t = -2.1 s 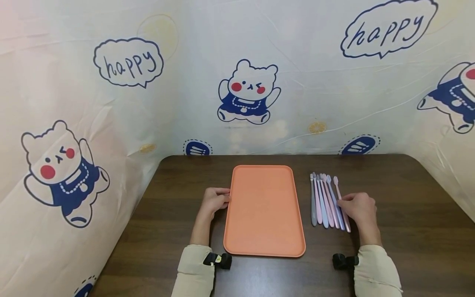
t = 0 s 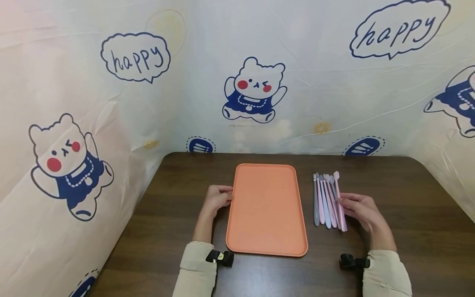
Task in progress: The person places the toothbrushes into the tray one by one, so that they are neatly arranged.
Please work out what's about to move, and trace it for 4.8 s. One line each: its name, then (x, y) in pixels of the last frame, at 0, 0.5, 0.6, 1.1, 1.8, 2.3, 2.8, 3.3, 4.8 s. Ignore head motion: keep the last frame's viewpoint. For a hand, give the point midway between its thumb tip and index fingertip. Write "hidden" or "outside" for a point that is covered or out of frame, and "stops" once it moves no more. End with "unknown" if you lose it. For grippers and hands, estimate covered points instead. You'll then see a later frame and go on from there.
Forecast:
pink toothbrush: (340, 201) (335, 200) (334, 200) (328, 199) (318, 198) (310, 196) (306, 196) (302, 195) (299, 198)
right hand: (332, 197) (328, 196) (327, 196) (321, 195) (312, 194) (303, 192) (299, 192) (295, 191) (292, 194)

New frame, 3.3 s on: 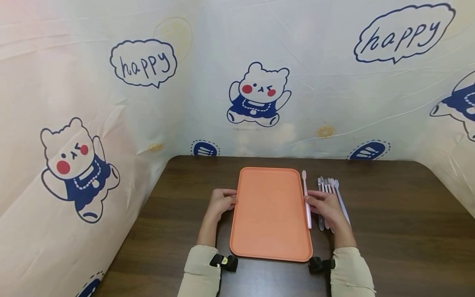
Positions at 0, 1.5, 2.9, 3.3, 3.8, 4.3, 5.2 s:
right hand: (300, 195) (297, 198) (315, 194) (335, 196) (342, 200) (339, 201) (337, 199)

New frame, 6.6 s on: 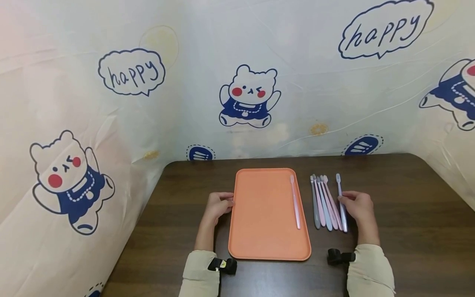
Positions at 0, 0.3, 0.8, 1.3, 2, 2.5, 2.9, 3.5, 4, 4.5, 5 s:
lavender-blue toothbrush: (341, 202) (342, 201) (340, 200) (336, 199) (327, 197) (320, 196) (316, 196) (312, 196) (306, 197) (300, 197) (297, 198)
right hand: (335, 197) (336, 197) (334, 195) (329, 193) (321, 192) (313, 190) (309, 190) (305, 190) (298, 191) (293, 192) (290, 192)

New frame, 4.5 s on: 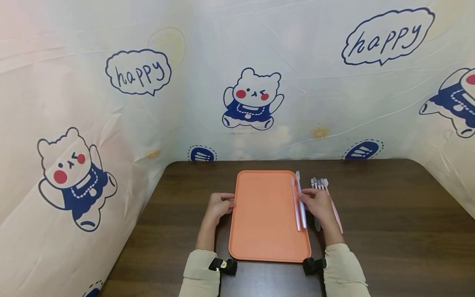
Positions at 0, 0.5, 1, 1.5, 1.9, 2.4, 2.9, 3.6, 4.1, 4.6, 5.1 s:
lavender-blue toothbrush: (301, 200) (298, 200) (294, 201) (294, 202) (292, 202) (292, 204) stops

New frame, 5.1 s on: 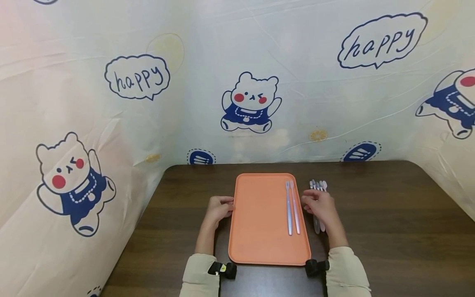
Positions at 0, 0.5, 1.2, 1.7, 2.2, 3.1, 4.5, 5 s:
right hand: (297, 195) (306, 195) (323, 197) (331, 200) (331, 206) (328, 209) (327, 204) (324, 201)

